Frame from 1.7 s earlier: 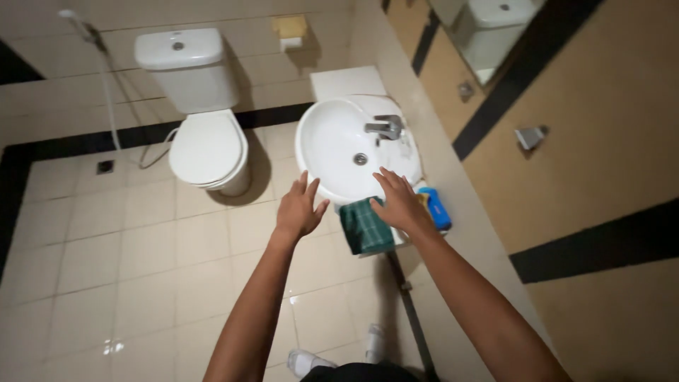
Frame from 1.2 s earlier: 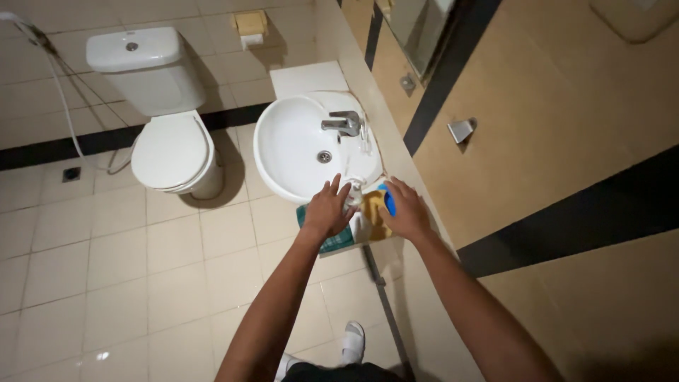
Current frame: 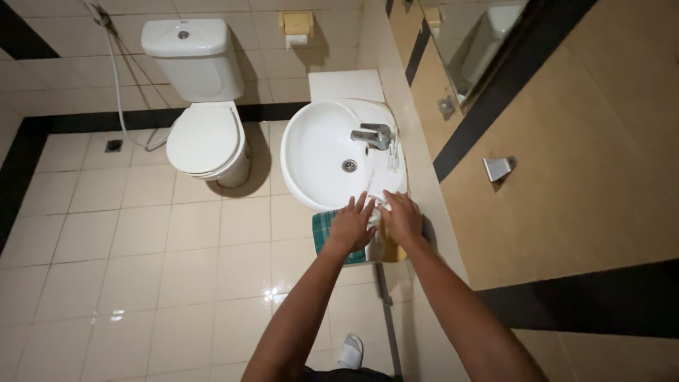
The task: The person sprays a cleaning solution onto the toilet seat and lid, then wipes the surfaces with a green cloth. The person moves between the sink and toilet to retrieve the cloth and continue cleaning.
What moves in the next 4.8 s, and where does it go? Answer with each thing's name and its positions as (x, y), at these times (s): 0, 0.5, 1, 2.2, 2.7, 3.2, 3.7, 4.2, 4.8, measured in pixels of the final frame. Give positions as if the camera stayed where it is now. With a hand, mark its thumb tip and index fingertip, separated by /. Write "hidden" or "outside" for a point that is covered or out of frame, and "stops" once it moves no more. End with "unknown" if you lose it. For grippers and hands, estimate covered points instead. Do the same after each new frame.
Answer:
small spray bottle with white trigger head: (378, 210) (376, 205) (371, 201) (211, 228) (140, 246) (76, 273) (51, 261) (67, 204) (66, 157)
left hand: (376, 228)/(373, 199) (371, 223)/(369, 194) (354, 200)/(359, 179) (174, 247)/(147, 222) (73, 275)/(38, 258) outside outside outside outside
right hand: (381, 207)/(385, 192) (377, 202)/(379, 195) (364, 199)/(363, 186) (193, 244)/(178, 229) (107, 264)/(95, 248) (23, 299)/outside outside (27, 204)/outside (36, 145)/(5, 134)

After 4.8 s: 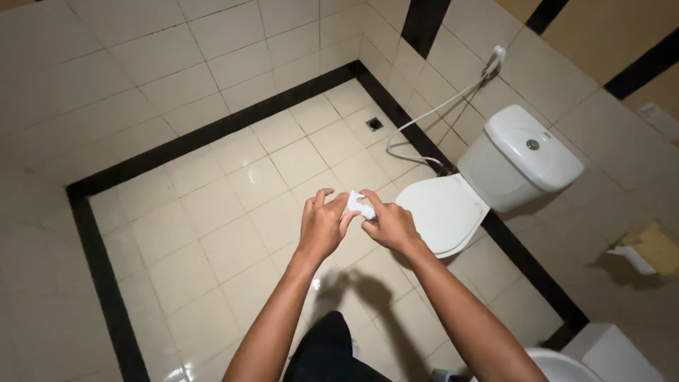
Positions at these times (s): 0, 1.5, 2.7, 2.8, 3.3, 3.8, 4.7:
small spray bottle with white trigger head: (366, 210) (497, 139) (554, 158) (556, 162) (567, 169) (583, 180) (549, 167)
left hand: (358, 213)/(350, 196) (483, 140)/(490, 129) (539, 158)/(545, 148) (541, 161)/(545, 153) (560, 166)/(558, 157) (575, 176)/(574, 167) (543, 162)/(543, 154)
right hand: (368, 223)/(362, 192) (495, 147)/(498, 127) (553, 169)/(551, 148) (552, 172)/(554, 152) (562, 178)/(566, 159) (582, 186)/(583, 173) (543, 176)/(549, 154)

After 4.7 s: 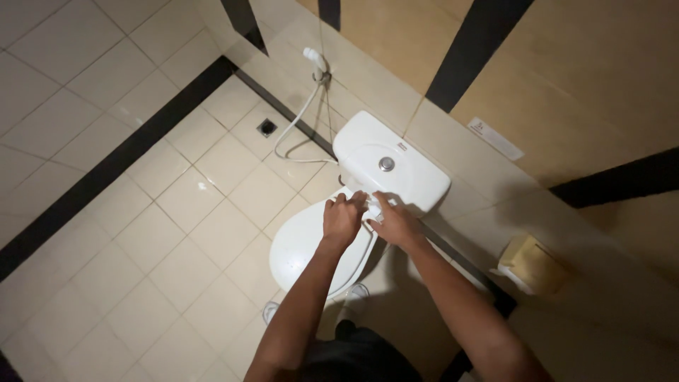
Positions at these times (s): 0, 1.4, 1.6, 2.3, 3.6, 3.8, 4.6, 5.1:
small spray bottle with white trigger head: (373, 212) (352, 198) (363, 196) (396, 197) (310, 236) (307, 237) (327, 215) (329, 224)
left hand: (362, 211)/(364, 198) (341, 198)/(341, 184) (353, 195)/(354, 182) (384, 194)/(388, 181) (298, 236)/(300, 222) (296, 236)/(297, 221) (319, 217)/(319, 207) (322, 224)/(322, 215)
right hand: (370, 223)/(377, 191) (350, 209)/(354, 187) (359, 207)/(366, 179) (394, 212)/(400, 179) (312, 247)/(320, 228) (305, 244)/(315, 220) (324, 219)/(333, 203) (325, 228)/(333, 213)

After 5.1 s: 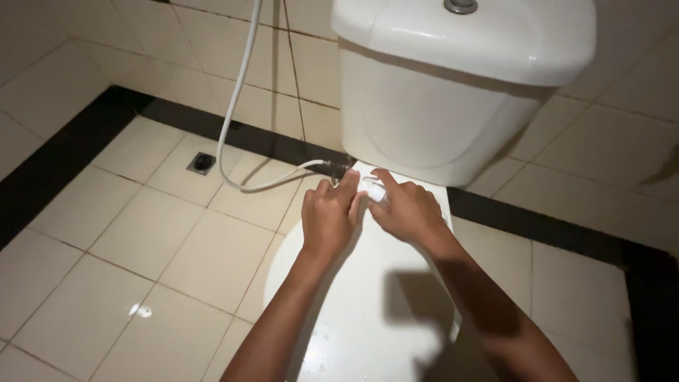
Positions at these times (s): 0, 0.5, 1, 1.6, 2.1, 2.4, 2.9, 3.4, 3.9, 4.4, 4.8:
small spray bottle with white trigger head: (377, 192) (385, 184) (389, 176) (442, 142) (501, 139) (516, 136) (469, 136) (402, 134) (350, 140) (374, 155) (395, 166)
left hand: (363, 195)/(357, 175) (372, 187)/(366, 163) (375, 180)/(373, 156) (424, 144)/(440, 104) (477, 138)/(511, 98) (495, 132)/(534, 96) (437, 148)/(472, 94) (377, 136)/(391, 98) (326, 149)/(331, 104) (356, 159)/(358, 128) (380, 165)/(379, 137)
right hand: (370, 206)/(374, 173) (384, 202)/(381, 149) (384, 188)/(392, 167) (422, 149)/(443, 110) (470, 149)/(505, 93) (489, 142)/(512, 123) (437, 150)/(472, 94) (379, 146)/(400, 90) (343, 153)/(346, 114) (362, 165)/(375, 142) (378, 182)/(393, 136)

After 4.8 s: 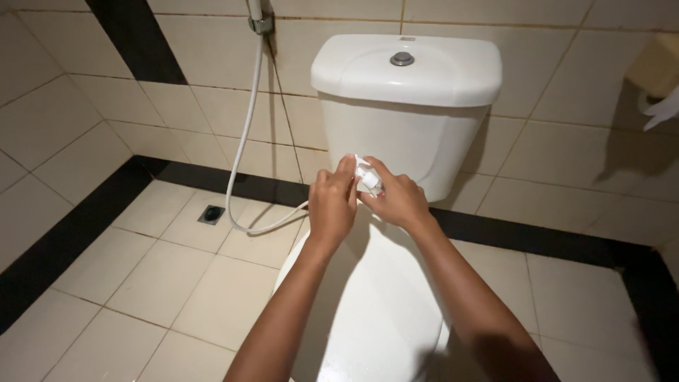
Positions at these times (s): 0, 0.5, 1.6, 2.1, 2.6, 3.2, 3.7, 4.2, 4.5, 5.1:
small spray bottle with white trigger head: (370, 180) (370, 194) (376, 190) (409, 180) (422, 178) (421, 183) (451, 180) (436, 195) (425, 200) (403, 200)
left hand: (358, 180)/(353, 158) (360, 195)/(354, 174) (363, 189)/(359, 169) (398, 179)/(399, 158) (413, 173)/(417, 151) (414, 179)/(415, 159) (441, 177)/(450, 152) (425, 191)/(425, 173) (416, 197)/(412, 179) (393, 201)/(387, 183)
right hand: (360, 195)/(367, 159) (369, 209)/(373, 189) (371, 200)/(374, 167) (401, 196)/(408, 156) (412, 186)/(423, 165) (415, 192)/(423, 178) (440, 185)/(450, 161) (427, 205)/(434, 181) (419, 210)/(424, 195) (402, 212)/(403, 194)

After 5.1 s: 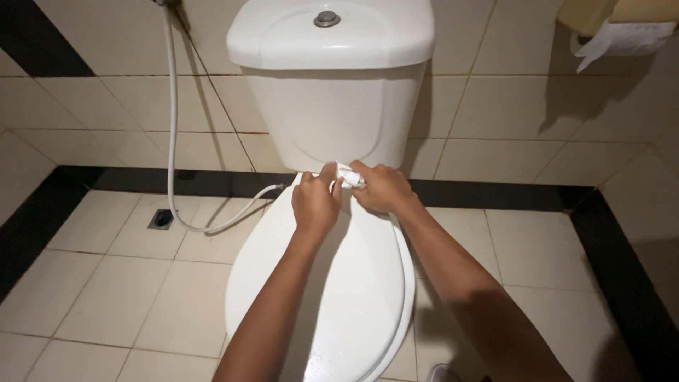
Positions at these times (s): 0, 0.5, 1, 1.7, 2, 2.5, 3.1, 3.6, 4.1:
small spray bottle with white trigger head: (352, 178) (355, 187) (385, 189) (356, 180) (323, 182) (296, 183) (279, 175) (286, 177) (340, 217)
left hand: (341, 181)/(333, 163) (345, 191)/(339, 176) (373, 190)/(370, 176) (343, 181)/(335, 166) (310, 182)/(301, 167) (282, 187)/(273, 173) (263, 180)/(256, 167) (272, 182)/(261, 166) (325, 223)/(316, 205)
right hand: (353, 191)/(352, 172) (366, 198)/(359, 184) (392, 202)/(390, 184) (361, 198)/(355, 168) (328, 198)/(325, 170) (305, 196)/(297, 171) (286, 186)/(277, 153) (291, 193)/(287, 167) (354, 239)/(330, 203)

